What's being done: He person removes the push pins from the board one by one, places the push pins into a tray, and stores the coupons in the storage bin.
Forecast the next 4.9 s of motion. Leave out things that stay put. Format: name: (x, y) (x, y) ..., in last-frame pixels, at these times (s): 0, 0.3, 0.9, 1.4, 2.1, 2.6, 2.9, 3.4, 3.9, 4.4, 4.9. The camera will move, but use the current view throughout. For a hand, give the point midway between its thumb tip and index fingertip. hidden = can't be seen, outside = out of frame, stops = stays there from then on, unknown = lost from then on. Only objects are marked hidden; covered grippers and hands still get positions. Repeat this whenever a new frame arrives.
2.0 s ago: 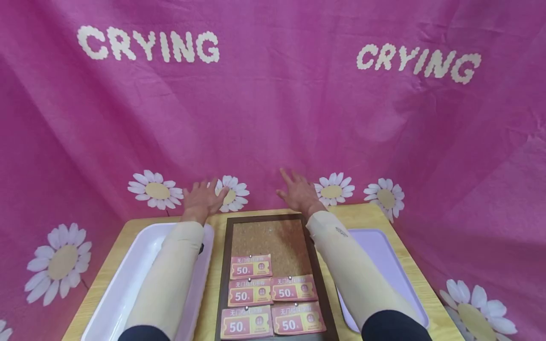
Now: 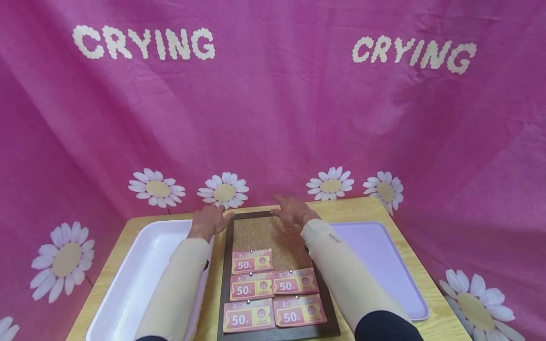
left hand: (234, 209) (235, 216) (237, 226) (239, 230) (243, 237) (246, 244) (246, 248) stops
right hand: (274, 201) (274, 207) (274, 217) (274, 223) (270, 228) (268, 232) (266, 237) (264, 240) (261, 243) (258, 247) (258, 248)

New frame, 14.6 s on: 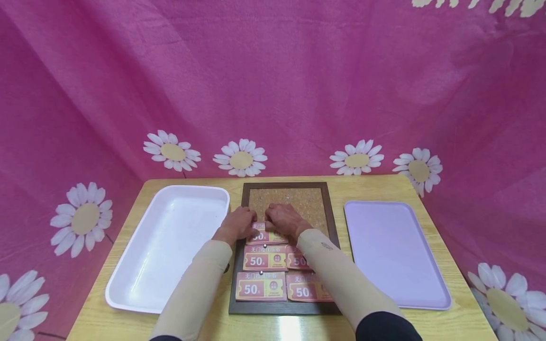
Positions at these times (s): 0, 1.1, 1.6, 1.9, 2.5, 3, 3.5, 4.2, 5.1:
pink and yellow coupon: (265, 234) (265, 234) (265, 234) (265, 234) (265, 234) (266, 233) (267, 233) (266, 231) (259, 220)
left hand: (262, 224) (261, 224) (262, 224) (262, 224) (263, 225) (264, 228) (265, 227) (264, 221) (260, 208)
right hand: (271, 221) (271, 221) (271, 221) (272, 220) (275, 221) (281, 218) (288, 218) (303, 213) (325, 215)

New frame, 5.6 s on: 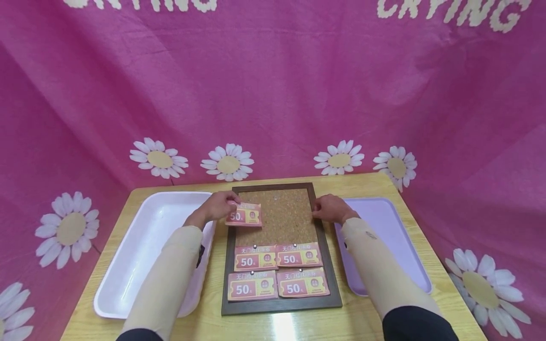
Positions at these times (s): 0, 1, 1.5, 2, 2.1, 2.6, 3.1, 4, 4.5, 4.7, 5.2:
pink and yellow coupon: (243, 215) (220, 212) (209, 212) (200, 216) (198, 216) (192, 220) (190, 224) (189, 232) (190, 234) stops
left hand: (242, 204) (218, 201) (207, 201) (199, 204) (198, 206) (193, 210) (190, 215) (190, 222) stops
right hand: (318, 212) (324, 215) (327, 215) (333, 215) (334, 215) (337, 217) stops

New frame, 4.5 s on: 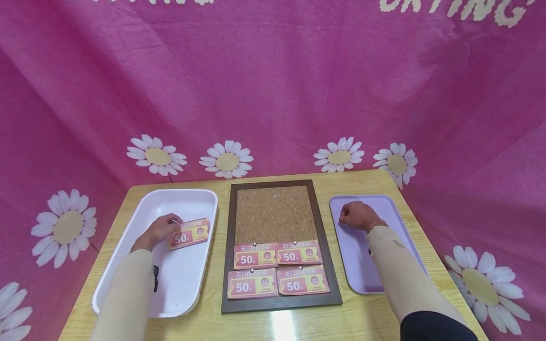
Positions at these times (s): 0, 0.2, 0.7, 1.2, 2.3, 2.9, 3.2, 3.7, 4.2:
left hand: (189, 223) (190, 222) (191, 220) (197, 217) (213, 216) (217, 215) (219, 215) (223, 215) (231, 218)
right hand: (342, 217) (343, 218) (340, 216) (336, 212) (316, 212) (306, 217) (303, 219) (293, 223) (288, 227)

